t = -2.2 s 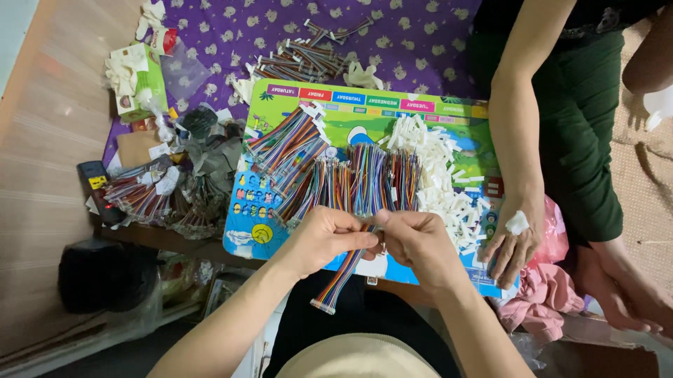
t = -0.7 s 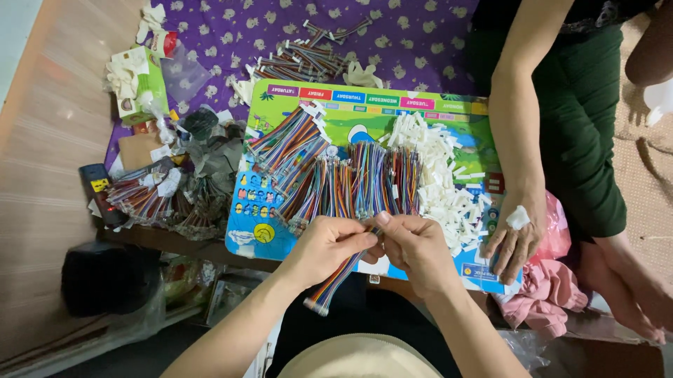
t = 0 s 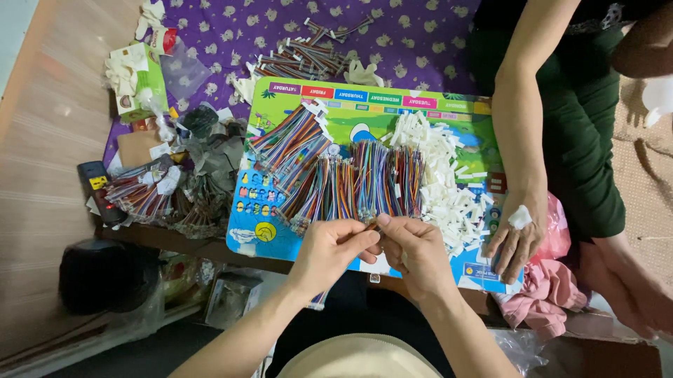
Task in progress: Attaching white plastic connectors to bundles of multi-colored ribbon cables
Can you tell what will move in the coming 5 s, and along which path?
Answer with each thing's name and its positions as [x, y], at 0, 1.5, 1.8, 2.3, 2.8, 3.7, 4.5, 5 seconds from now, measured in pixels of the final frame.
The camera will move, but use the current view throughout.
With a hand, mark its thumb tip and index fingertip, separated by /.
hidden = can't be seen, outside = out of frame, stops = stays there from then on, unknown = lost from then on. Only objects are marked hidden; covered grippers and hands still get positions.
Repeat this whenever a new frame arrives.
multi-colored ribbon cable: [341, 271] [339, 276] [343, 275] [340, 276] [337, 272] [334, 273] [324, 267] [321, 263]
handful of white plastic connectors: hidden [405, 255] [401, 261] [402, 272] [414, 273] [416, 272] [419, 276] [422, 279]
left hand: [378, 235]/[379, 244] [375, 254]/[380, 261] [380, 254]/[384, 256] [381, 254]/[383, 260] [380, 250]/[384, 257] [377, 256]/[378, 267] [373, 258]/[369, 269] [367, 258]/[372, 260]
right hand: [382, 215]/[379, 232] [397, 235]/[380, 211] [382, 233]/[380, 232] [374, 230]/[362, 233] [394, 245]/[390, 234] [390, 235]/[377, 240] [389, 247]/[382, 244] [388, 256]/[382, 247]

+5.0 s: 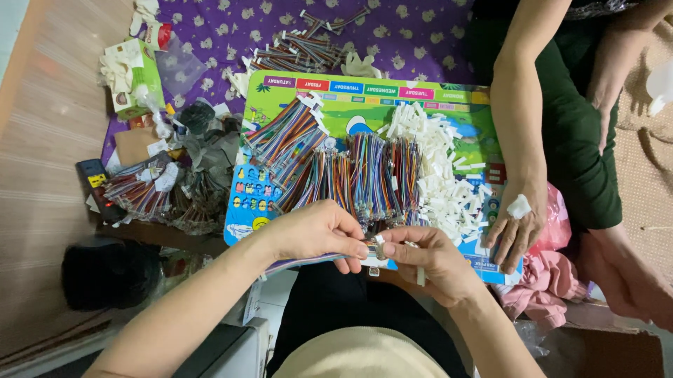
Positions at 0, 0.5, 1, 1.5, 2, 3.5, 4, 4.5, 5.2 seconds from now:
multi-colored ribbon cable: [318, 258] [317, 261] [315, 261] [336, 252] [351, 238] hidden hidden hidden hidden
multi-colored ribbon cable: hidden hidden hidden hidden hidden hidden [360, 216] [366, 203] [357, 189]
handful of white plastic connectors: [420, 273] [413, 273] [401, 268] [403, 266] [406, 264] hidden hidden hidden hidden
left hand: [364, 253]/[369, 255] [364, 253]/[368, 256] [363, 254]/[356, 262] [358, 245]/[350, 263] [359, 242]/[350, 258] [346, 233]/[330, 220] [353, 218]/[352, 218] [379, 233]/[396, 230] [389, 239]/[397, 231]
right hand: [385, 250]/[379, 242] [380, 248]/[380, 240] [368, 247]/[372, 249] [366, 245]/[370, 251] [377, 244]/[377, 242] [391, 226]/[382, 226] [373, 212]/[360, 229] [389, 244]/[383, 249] [376, 242]/[367, 252]

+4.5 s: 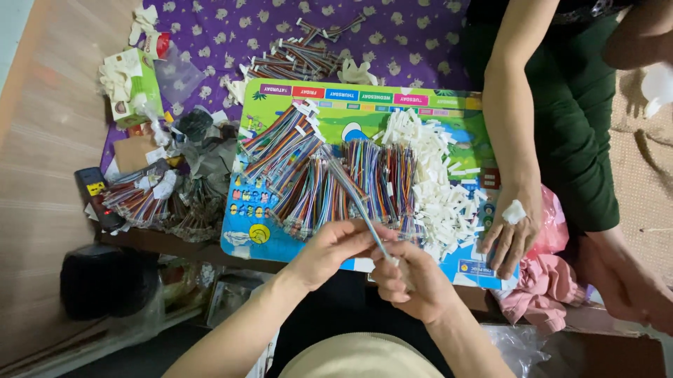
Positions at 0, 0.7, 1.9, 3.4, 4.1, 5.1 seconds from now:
multi-colored ribbon cable: [361, 210] [352, 196] [330, 220] [327, 279] [327, 278] [332, 287]
left hand: [374, 239]/[391, 236] [384, 246]/[392, 237] [314, 171]/[327, 170] [365, 247]/[350, 257] [358, 244]/[348, 257] [362, 252]/[358, 259]
right hand: [385, 250]/[379, 256] [371, 249]/[363, 259] [345, 269]/[341, 281] [357, 224]/[356, 235] [361, 216]/[380, 258] [357, 232]/[377, 269]

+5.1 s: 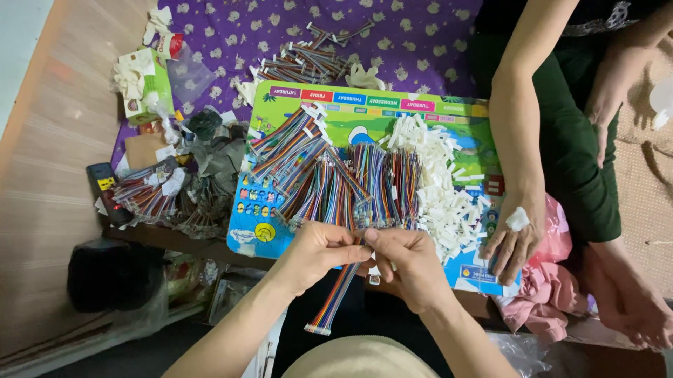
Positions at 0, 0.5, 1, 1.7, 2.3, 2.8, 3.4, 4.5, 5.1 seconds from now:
multi-colored ribbon cable: [340, 288] [342, 268] [326, 271] [344, 261] [315, 261] stops
handful of white plastic connectors: hidden hidden [391, 257] [406, 257] [413, 268] [414, 268] [412, 266] [415, 269] [413, 259]
left hand: [370, 254]/[365, 261] [375, 239]/[377, 254] [365, 256]/[365, 262] [362, 269]/[367, 271] [362, 259]/[362, 265] [363, 258]/[364, 265] [362, 259]/[361, 261] stops
right hand: [366, 234]/[385, 271] [380, 219]/[389, 253] [383, 237]/[373, 225] [371, 265]/[365, 253] [385, 255]/[378, 244] [386, 258]/[380, 245] [384, 255]/[378, 244] [380, 255]/[377, 247] [380, 255]/[376, 251]

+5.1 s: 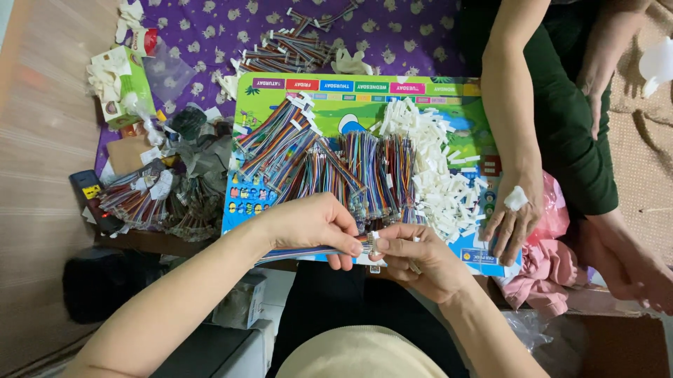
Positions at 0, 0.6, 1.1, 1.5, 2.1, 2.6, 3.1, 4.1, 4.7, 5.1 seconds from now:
multi-colored ribbon cable: [311, 252] [315, 251] [341, 241] [334, 252] [346, 228] [346, 226] [286, 143] hidden hidden hidden
multi-colored ribbon cable: [341, 166] [341, 166] [341, 166] [341, 166] [341, 166] [341, 166] [339, 163] [364, 168] [371, 161] [380, 164]
handful of white plastic connectors: [413, 247] [409, 238] [409, 238] [395, 246] [402, 231] [401, 228] [403, 228] [406, 229] [413, 229] [411, 230]
white plastic connector: [374, 242] [376, 236] [375, 237] [365, 245] [370, 227] [369, 225] [309, 118] hidden hidden hidden
left hand: [359, 252]/[357, 253] [360, 245]/[361, 249] [353, 242]/[358, 251] [352, 251]/[356, 261] [354, 235]/[344, 251] [358, 234]/[352, 251] [292, 156]/[288, 142] [378, 210]/[366, 228] [399, 205]/[396, 230] [390, 212]/[385, 222]
right hand: [379, 246]/[374, 241] [378, 242]/[378, 238] [375, 242]/[378, 236] [367, 254]/[364, 248] [370, 234]/[372, 230] [370, 231]/[372, 229] [356, 186]/[370, 184] [375, 219]/[375, 236] [384, 217]/[380, 227] [390, 215]/[383, 229]

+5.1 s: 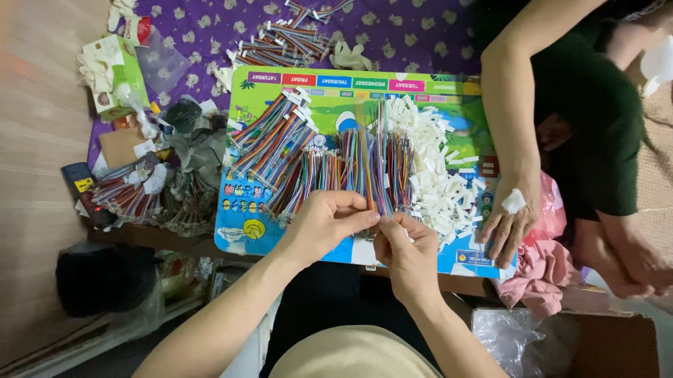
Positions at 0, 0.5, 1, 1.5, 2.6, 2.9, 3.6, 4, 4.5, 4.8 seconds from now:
multi-colored ribbon cable: [372, 168] [364, 166] [357, 170] [347, 179] [337, 266] [337, 271] [335, 274] [333, 269] [331, 274] [326, 261]
handful of white plastic connectors: [404, 235] [401, 237] [397, 238] [398, 242] [416, 221] [412, 220] [405, 258] [402, 257] [408, 227] hidden
left hand: [381, 217]/[376, 227] [375, 213]/[363, 227] [375, 217]/[373, 234] [361, 186]/[373, 192] [375, 233]/[374, 235] [377, 237]/[380, 232] [375, 238]/[370, 243] [373, 230]/[366, 239] [373, 235]/[370, 237] [372, 229]/[379, 239]
right hand: [382, 218]/[375, 233] [379, 220]/[371, 239] [370, 221]/[378, 257] [365, 230]/[362, 247] [380, 205]/[378, 226] [370, 204]/[368, 223] [371, 206]/[374, 232] [384, 203]/[383, 245] [365, 211]/[369, 238] [370, 206]/[368, 212]

